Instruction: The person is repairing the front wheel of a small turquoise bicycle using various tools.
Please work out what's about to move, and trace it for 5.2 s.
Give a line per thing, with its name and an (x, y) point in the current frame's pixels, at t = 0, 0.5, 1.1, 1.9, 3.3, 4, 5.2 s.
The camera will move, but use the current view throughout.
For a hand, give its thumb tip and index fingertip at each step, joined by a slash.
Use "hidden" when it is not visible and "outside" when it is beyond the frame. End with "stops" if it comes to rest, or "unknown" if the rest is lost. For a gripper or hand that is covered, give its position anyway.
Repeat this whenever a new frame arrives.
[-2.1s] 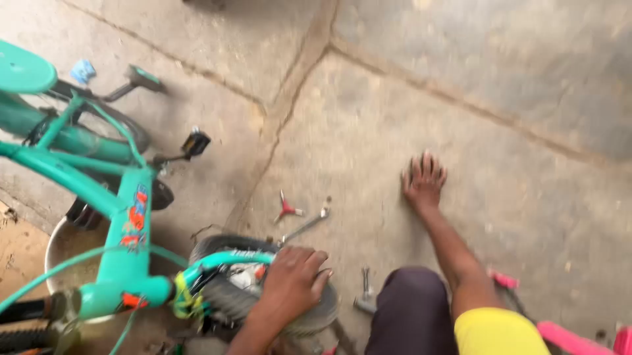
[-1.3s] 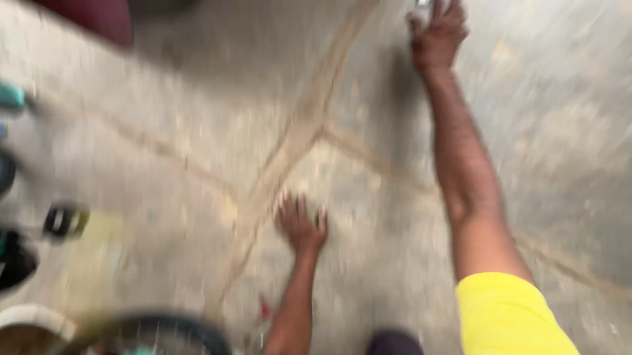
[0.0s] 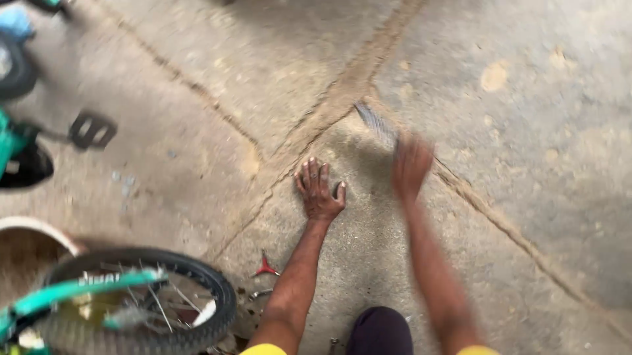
small turquoise bicycle: (12, 163) (12, 163) outside outside outside stops
printed cardboard piece: (377, 125) (353, 232) (369, 218) outside outside outside outside
left hand: (342, 183)/(324, 163) (318, 315)/(303, 297) (95, 352)/(99, 337) outside outside outside outside
right hand: (399, 144)/(400, 134) (367, 252)/(373, 243) (386, 249)/(387, 245) outside outside outside outside

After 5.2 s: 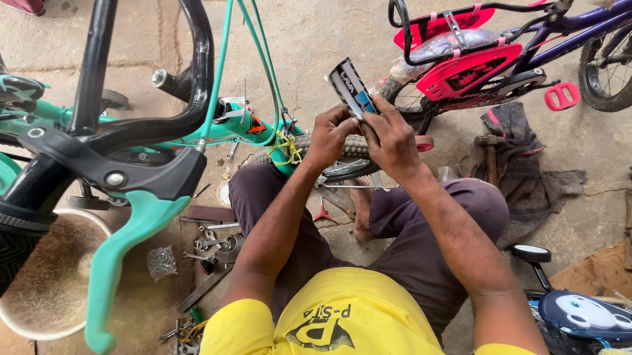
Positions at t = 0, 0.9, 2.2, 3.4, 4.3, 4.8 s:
printed cardboard piece: (354, 94) (367, 90) (361, 101) (354, 111) (349, 117) (346, 169)
left hand: (356, 119)/(361, 121) (353, 115)/(359, 115) (360, 120)/(361, 123) (338, 111)/(327, 126) (341, 121)/(342, 116) (323, 155)/(334, 146)
right hand: (365, 124)/(367, 113) (396, 99)/(398, 96) (370, 116)/(368, 112) unknown

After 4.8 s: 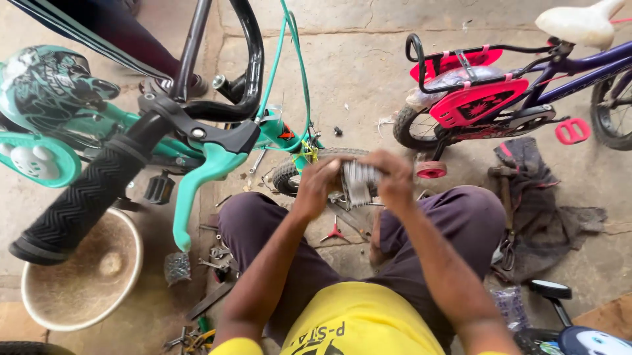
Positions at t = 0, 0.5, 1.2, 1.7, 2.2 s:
printed cardboard piece: (358, 180) (324, 214) (314, 232) (325, 226) (336, 201)
left hand: (338, 166)/(349, 158) (322, 215)/(316, 202) (302, 220)/(305, 216) (309, 217)/(310, 214) (319, 205)/(322, 195)
right hand: (367, 170)/(359, 161) (334, 221)/(333, 208) (327, 231)/(324, 229) (332, 232)/(328, 225) (353, 197)/(351, 193)

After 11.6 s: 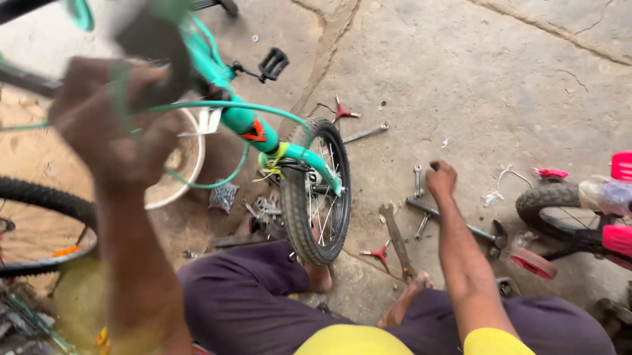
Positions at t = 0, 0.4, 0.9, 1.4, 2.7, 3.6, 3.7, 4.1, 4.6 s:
small turquoise bicycle: (219, 84) (205, 131) (192, 175) (212, 153) (202, 123) stops
left hand: (167, 113)/(152, 78) (157, 154)/(152, 108) (173, 157)/(147, 133) (311, 242)/(314, 236) (346, 207)/(348, 210) (353, 212)/(351, 214) (353, 211)/(351, 213) (353, 206)/(352, 209) (358, 209)/(355, 209)
right hand: (429, 167)/(430, 160) (361, 155)/(355, 148) (347, 176)/(341, 169) (339, 181)/(335, 173) (353, 208)/(349, 205) (356, 207)/(351, 216) (357, 209)/(352, 214) (358, 210)/(355, 210) (362, 206)/(358, 202)

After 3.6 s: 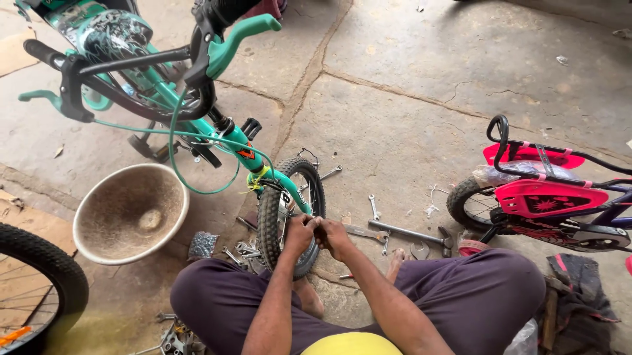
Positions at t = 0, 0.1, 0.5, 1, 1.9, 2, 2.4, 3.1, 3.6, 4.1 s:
small turquoise bicycle: (202, 128) (202, 128) (202, 128) (202, 128) (211, 116) (211, 119) (210, 118) (212, 105) stops
left hand: (318, 219)/(316, 223) (318, 218)/(316, 223) (317, 213)/(316, 218) (322, 214)/(319, 217) (292, 195)/(292, 194) (290, 195)/(290, 192) (290, 194)/(292, 192) (281, 183)/(286, 186) (285, 184)/(291, 183) (285, 186)/(291, 184)
right hand: (319, 218)/(316, 227) (320, 218)/(317, 224) (322, 218)/(319, 220) (324, 214)/(321, 213) (308, 175)/(305, 173) (308, 174)/(305, 172) (312, 187)/(307, 176) (304, 175)/(302, 173) stops

